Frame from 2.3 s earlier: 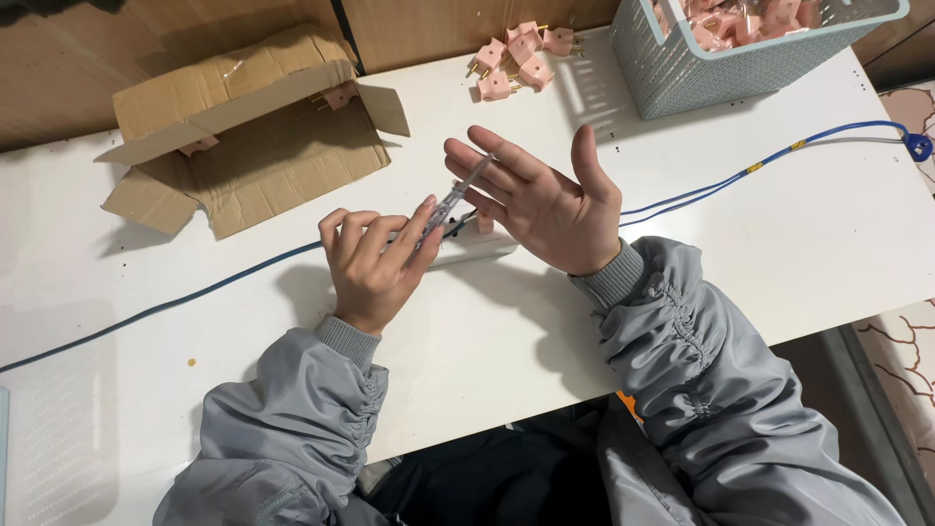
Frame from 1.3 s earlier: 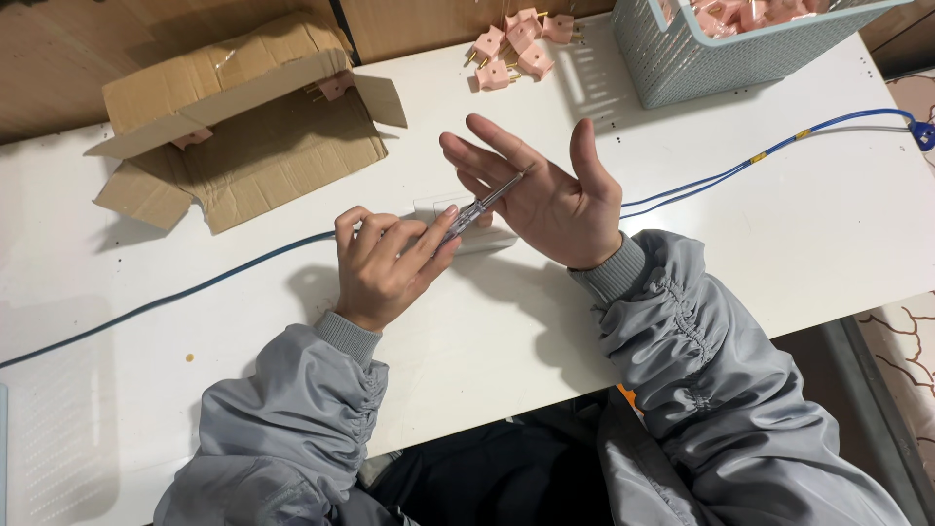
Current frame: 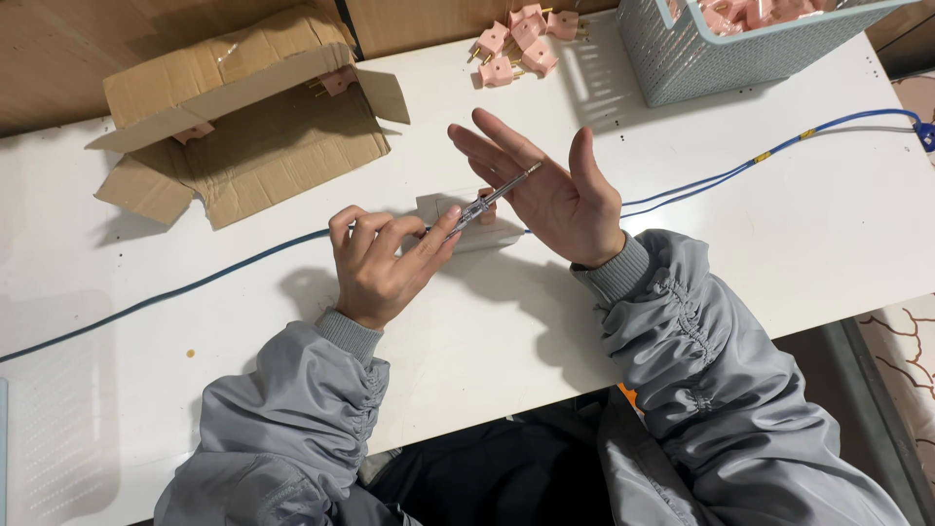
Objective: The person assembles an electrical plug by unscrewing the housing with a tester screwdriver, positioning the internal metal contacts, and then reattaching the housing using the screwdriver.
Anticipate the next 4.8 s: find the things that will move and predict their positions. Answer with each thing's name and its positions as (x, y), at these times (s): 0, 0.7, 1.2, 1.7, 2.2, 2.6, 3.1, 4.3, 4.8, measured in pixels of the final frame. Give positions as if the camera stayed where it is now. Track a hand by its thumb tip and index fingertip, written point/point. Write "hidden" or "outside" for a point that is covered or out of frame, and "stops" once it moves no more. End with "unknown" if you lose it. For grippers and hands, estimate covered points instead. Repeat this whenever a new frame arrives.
clear tester screwdriver: (481, 206) (481, 206) (475, 203) (500, 244) (476, 222) (549, 113) (520, 125) stops
left hand: (456, 222)/(456, 212) (449, 227)/(461, 214) (450, 230)/(453, 211) (473, 257)/(478, 237) (461, 254)/(437, 210) (473, 260)/(427, 177) (463, 251)/(438, 183) (463, 253)/(442, 188) (461, 252)/(443, 189)
right hand: (583, 131)/(476, 115) (530, 206)/(463, 129) (528, 220)/(471, 122) (559, 148)/(464, 127) (473, 236)/(459, 213) (542, 113)/(545, 120) (525, 134)/(525, 119) (545, 130)/(543, 123) (541, 129)/(545, 124)

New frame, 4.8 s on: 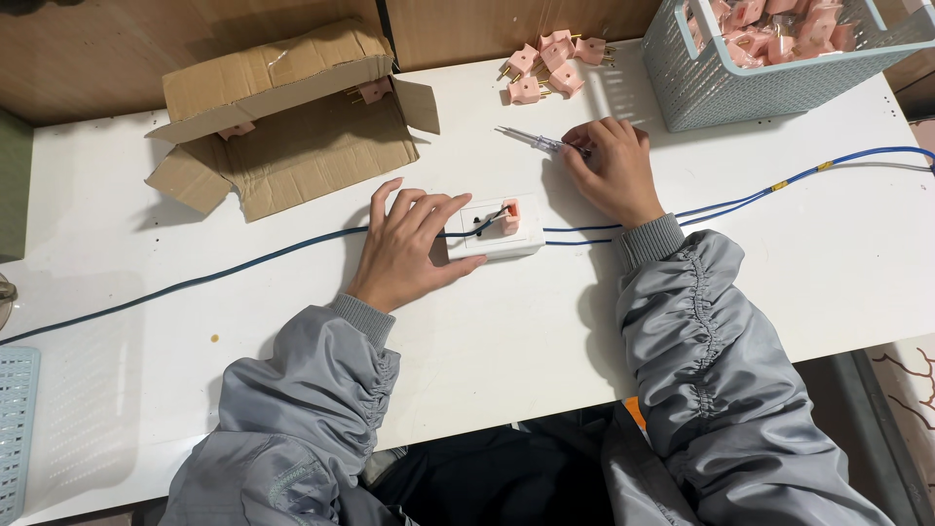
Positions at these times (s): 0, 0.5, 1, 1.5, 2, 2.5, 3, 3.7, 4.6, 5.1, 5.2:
pink two-pin plug: (510, 218) (510, 218) (510, 218) (510, 218) (510, 218) (510, 218) (512, 212) (509, 210) (515, 199) (509, 217) (513, 213)
white socket box with blue wires: (494, 229) (494, 229) (494, 229) (494, 229) (494, 229) (494, 229) (484, 233) (492, 232) (490, 234) (474, 239) (474, 232)
right hand: (564, 148)/(568, 143) (565, 154)/(568, 150) (569, 153)/(563, 142) (561, 162)/(559, 149) (561, 163)/(560, 149) (545, 161)/(539, 141) (505, 233)/(506, 205) (504, 222)/(504, 200) (509, 206)/(504, 189) (509, 225)/(496, 191) (515, 224)/(499, 189)

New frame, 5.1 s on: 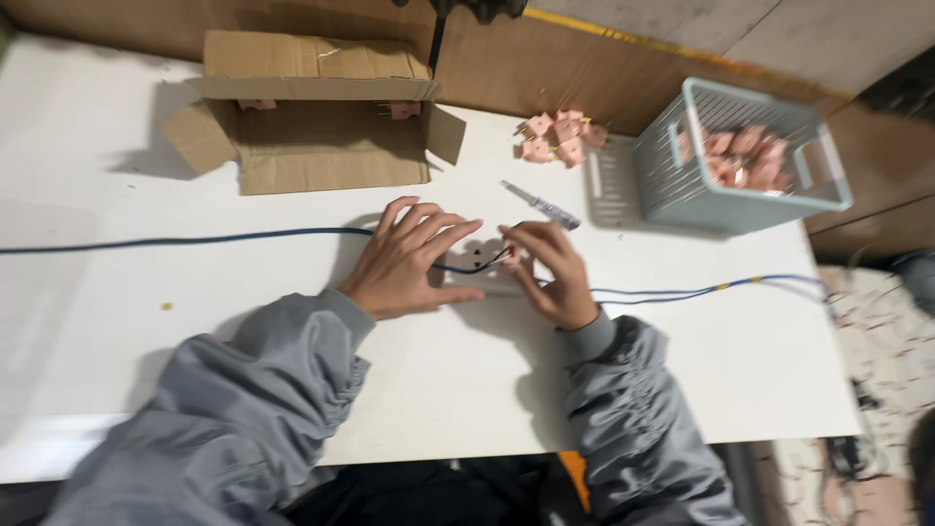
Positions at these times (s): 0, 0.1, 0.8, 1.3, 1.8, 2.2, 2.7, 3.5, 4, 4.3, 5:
pink two-pin plug: (511, 256) (515, 253) (483, 260) (476, 244) (474, 240) (480, 231) (490, 246) (496, 239) (492, 239) (470, 255) (469, 272)
white socket box with blue wires: (482, 267) (487, 260) (493, 272) (559, 229) (616, 204) stops
dark blue cable: (205, 240) (205, 240) (209, 222) (212, 215) (194, 217) (199, 210) (206, 210) (173, 217) (169, 234) (152, 233) (187, 242)
left hand: (480, 296)/(478, 226) (493, 292)/(484, 234) (471, 270)/(457, 263) (456, 251)/(456, 248) (453, 245)/(453, 243) (453, 240)/(457, 238) (463, 249)/(473, 246) (440, 249)/(434, 237) (400, 258)/(399, 230) (334, 236)/(328, 231) (466, 277)/(465, 261)
right hand: (509, 263)/(506, 229) (513, 263)/(508, 228) (484, 316)/(505, 212) (552, 264)/(586, 202) (604, 224)/(649, 189) (602, 222)/(645, 194) (489, 269)/(500, 227) (500, 259)/(509, 228) (496, 252)/(501, 232) (479, 270)/(482, 244) (483, 265)/(491, 281)

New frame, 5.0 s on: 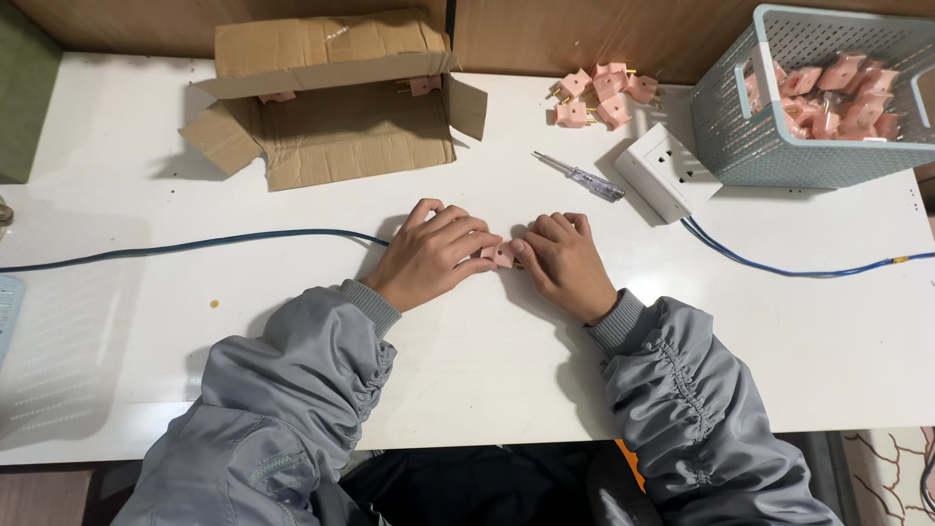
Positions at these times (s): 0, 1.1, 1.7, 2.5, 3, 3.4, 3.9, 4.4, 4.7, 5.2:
clear tester screwdriver: (580, 177) (591, 181) (596, 204) (588, 229) (556, 259) (548, 260) (532, 246) (517, 238) (526, 232) (526, 235)
dark blue cable: (226, 240) (231, 237) (240, 227) (237, 232) (236, 234) (235, 234) (235, 234) (230, 235) (231, 232) (237, 231)
right hand: (515, 247)/(525, 262) (590, 190)/(603, 176) (595, 207)/(607, 201) (593, 229)/(598, 210) (555, 262)/(568, 250) (542, 264)/(556, 255) (528, 263)/(550, 210) (522, 248)/(526, 213) (533, 238)/(541, 200) (519, 243)/(524, 208)

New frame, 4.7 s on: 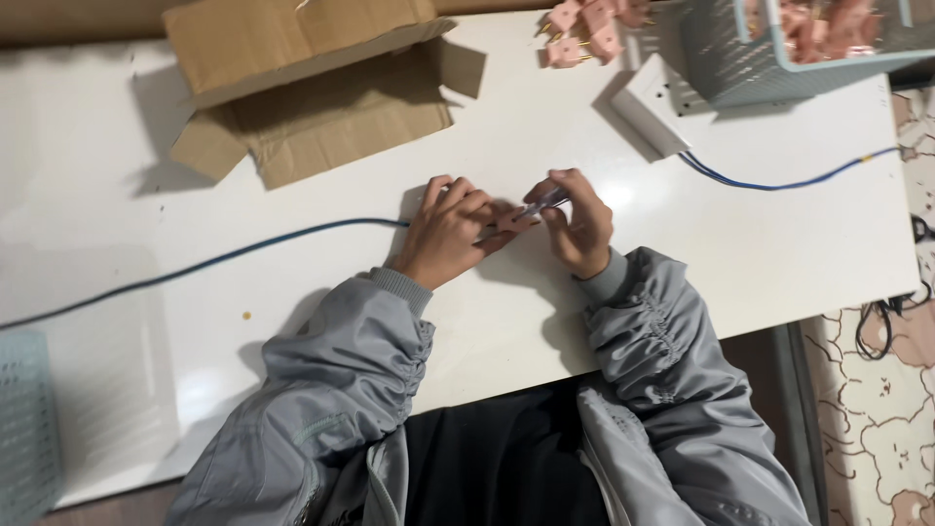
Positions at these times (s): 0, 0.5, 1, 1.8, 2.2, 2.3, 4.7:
clear tester screwdriver: (541, 205) (542, 209) (547, 213) (546, 204) (538, 214) (538, 213) (528, 187)
pink two-pin plug: (513, 219) (518, 222) (515, 220) (518, 221) (515, 220) (514, 220) (500, 182)
dark blue cable: (241, 251) (240, 251) (234, 255) (240, 256) (237, 256) (236, 256) (296, 224)
right hand: (548, 209)/(552, 171) (536, 218)/(537, 183) (549, 219)/(536, 193) (562, 202)/(553, 162) (553, 214)/(545, 193) (556, 214)/(544, 196) (547, 202)/(539, 180)

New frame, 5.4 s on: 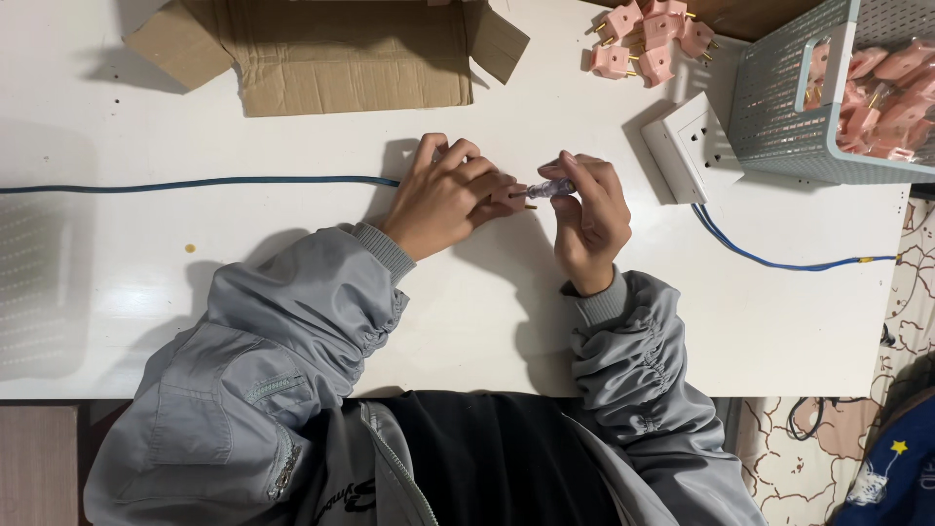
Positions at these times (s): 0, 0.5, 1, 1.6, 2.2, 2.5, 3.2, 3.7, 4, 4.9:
clear tester screwdriver: (542, 190) (542, 190) (550, 189) (550, 191) (556, 193) (563, 197) (569, 200) (605, 168) (584, 145) (577, 149)
dark blue cable: (212, 181) (214, 180) (207, 180) (207, 180) (207, 180) (201, 187) (213, 195) (182, 194) (189, 193) (199, 188)
left hand: (519, 209)/(507, 186) (519, 211)/(512, 184) (518, 211)/(515, 185) (517, 211)/(516, 183) (515, 211)/(513, 183) (501, 220)/(493, 195) (508, 215)/(502, 191) (499, 222)/(501, 192) (506, 213)/(517, 174) (497, 207)/(523, 151)
right hand: (556, 196)/(564, 156) (555, 200)/(559, 162) (569, 195)/(575, 159) (565, 198)/(570, 166) (569, 200)/(578, 161) (563, 203)/(579, 163) (560, 194)/(569, 161) (610, 169)/(618, 160) (585, 162)/(597, 143) (508, 212)/(516, 183)

